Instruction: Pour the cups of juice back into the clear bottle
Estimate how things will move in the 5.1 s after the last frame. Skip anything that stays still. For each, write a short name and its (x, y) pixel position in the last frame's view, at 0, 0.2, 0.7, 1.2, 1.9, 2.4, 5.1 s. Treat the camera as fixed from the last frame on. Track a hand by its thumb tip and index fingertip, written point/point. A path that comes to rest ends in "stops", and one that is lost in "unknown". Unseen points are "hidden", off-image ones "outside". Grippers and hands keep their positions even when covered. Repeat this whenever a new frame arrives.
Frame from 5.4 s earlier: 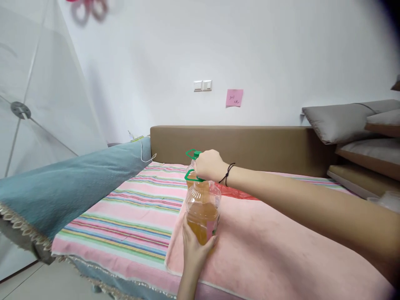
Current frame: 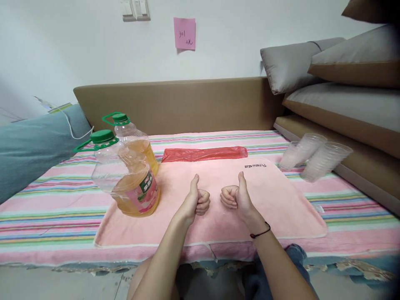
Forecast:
right hand: (241, 170)/(235, 200) (240, 170)/(236, 197) (240, 170)/(238, 197) (237, 171)/(236, 198) (236, 171)/(235, 198) (243, 170)/(236, 197) (307, 148)/(288, 138)

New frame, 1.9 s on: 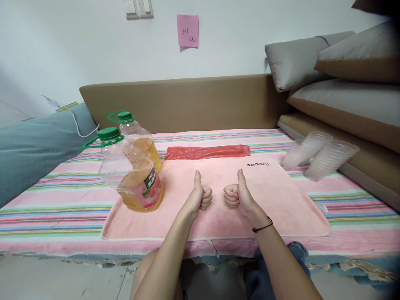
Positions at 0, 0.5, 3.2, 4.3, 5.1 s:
clear plastic cup: hidden hidden (301, 140) (229, 195) (229, 200)
right hand: (239, 169)/(237, 195) (245, 168)/(238, 194) (311, 147)/(291, 136) (232, 204)/(220, 187) (232, 211)/(223, 191)

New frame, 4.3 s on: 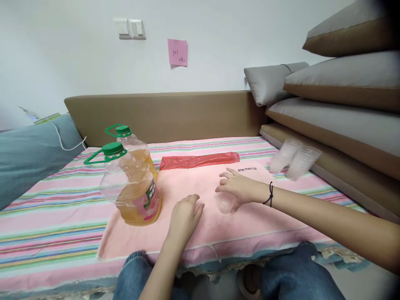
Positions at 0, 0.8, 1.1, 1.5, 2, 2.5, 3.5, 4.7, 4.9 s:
clear plastic cup: (226, 200) (227, 204) (227, 204) (227, 204) (224, 210) stops
left hand: (200, 204)/(199, 199) (195, 209)/(194, 203) (191, 211)/(191, 205) (191, 213)/(190, 207) (189, 214)/(190, 206) (133, 204)/(104, 202) (142, 199)/(97, 191) stops
right hand: (230, 207)/(218, 193) (230, 214)/(220, 196) (229, 210)/(221, 196) (228, 211)/(221, 195) (225, 194)/(217, 181) (134, 154)/(132, 162) (95, 159)/(118, 160) (111, 161)/(113, 158) (116, 160)/(102, 160)

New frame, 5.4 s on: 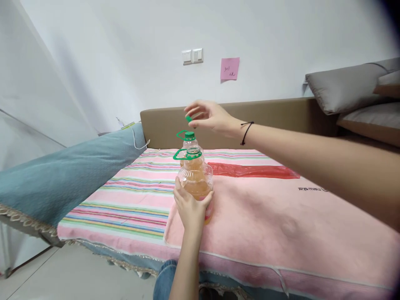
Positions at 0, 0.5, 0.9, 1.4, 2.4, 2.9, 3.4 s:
large clear juice bottle with green handle: (196, 183) (195, 184) (195, 185) (196, 188) (201, 197) (208, 193) (207, 194)
green bottle cap: (189, 118) (213, 181) hidden hidden hidden hidden hidden
left hand: (209, 192)/(177, 176) (209, 190)/(175, 175) (210, 191)/(175, 176) (171, 180)/(185, 177) unknown
right hand: (192, 126)/(187, 114) (211, 183)/(215, 176) (214, 181)/(216, 176) (204, 209)/(215, 191) (216, 206)/(218, 193) (216, 193)/(212, 189) (203, 215)/(227, 195)

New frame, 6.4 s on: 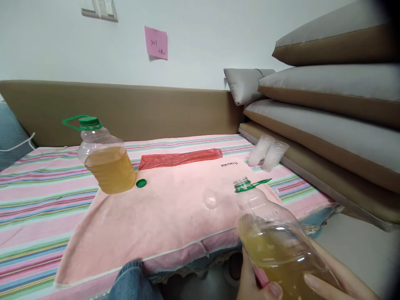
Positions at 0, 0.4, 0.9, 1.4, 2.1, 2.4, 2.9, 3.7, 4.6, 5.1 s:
large clear juice bottle with green handle: (281, 248) (275, 253) (270, 249) (266, 245) (264, 244) (265, 246) (263, 243) (265, 245) (263, 244) (260, 244)
left hand: (279, 292)/(265, 233) (265, 286)/(261, 241) (259, 276)/(257, 237) (255, 270)/(255, 232) (253, 268)/(258, 234) (253, 271)/(258, 235) (251, 268)/(256, 230) (251, 268)/(257, 230) (250, 267)/(262, 233) (250, 265)/(262, 234)
right hand: (301, 270)/(286, 227) (292, 264)/(282, 223) (285, 256)/(277, 219) (282, 252)/(273, 217) (278, 247)/(272, 214) stops

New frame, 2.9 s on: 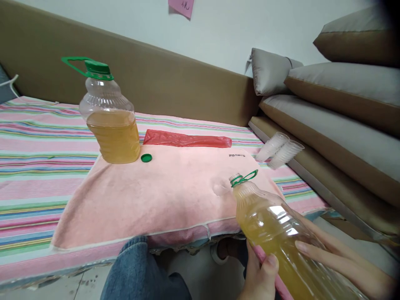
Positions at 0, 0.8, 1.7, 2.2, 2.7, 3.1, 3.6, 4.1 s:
large clear juice bottle with green handle: (279, 234) (280, 235) (279, 235) (278, 235) (279, 233) (283, 230) (268, 209) (155, 162)
left hand: (273, 257)/(269, 221) (273, 257)/(270, 221) (272, 255)/(277, 225) (273, 254)/(275, 225) (271, 252)/(274, 224) (279, 247)/(265, 211) (263, 256)/(229, 186) (122, 189)/(108, 175)

